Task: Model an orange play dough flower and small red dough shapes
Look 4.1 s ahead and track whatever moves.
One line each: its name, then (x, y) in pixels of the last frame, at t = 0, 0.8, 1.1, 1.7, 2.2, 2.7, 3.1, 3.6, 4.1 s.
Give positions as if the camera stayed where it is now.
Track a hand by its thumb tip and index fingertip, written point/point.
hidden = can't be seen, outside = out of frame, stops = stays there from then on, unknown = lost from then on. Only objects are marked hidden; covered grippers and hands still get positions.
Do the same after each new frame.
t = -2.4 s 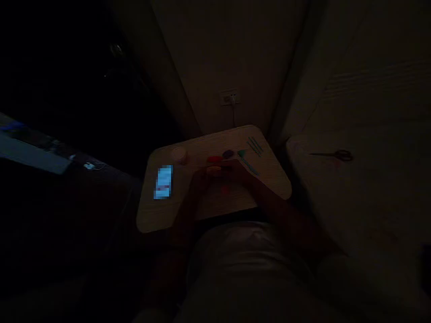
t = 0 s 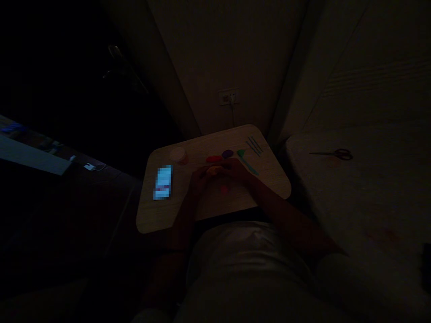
right hand: (215, 169)/(212, 167) (216, 168)/(211, 165) (214, 177)/(209, 166) (215, 172)/(213, 161) (218, 166)/(213, 163) (216, 170)/(208, 164) (213, 184)/(209, 164) (213, 178)/(211, 170) (215, 172)/(211, 171)

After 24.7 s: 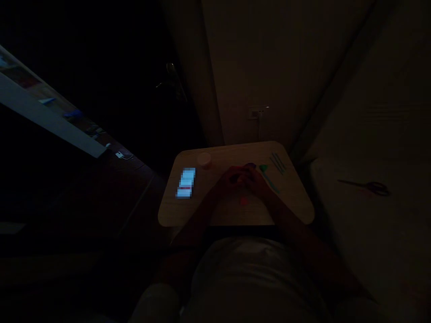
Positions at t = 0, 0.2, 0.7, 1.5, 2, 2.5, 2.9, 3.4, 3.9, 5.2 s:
orange play dough piece: (241, 179) (239, 177) (239, 178) (232, 175) (237, 177) stops
left hand: (245, 184)/(246, 175) (244, 182)/(243, 173) (244, 183)/(244, 172) (237, 175)/(235, 174) (236, 176)/(235, 173) (241, 182)/(241, 172) (237, 178)/(233, 175) (238, 177)/(234, 178) (237, 175)/(238, 174) (236, 175)/(236, 179)
right hand: (240, 177)/(239, 170) (240, 175)/(240, 169) (241, 174)/(240, 170) (235, 181)/(234, 177) (238, 177)/(233, 175) (239, 177)/(233, 176) (233, 186)/(236, 180) (240, 176)/(235, 181) (233, 185)/(233, 176) (235, 181)/(235, 185)

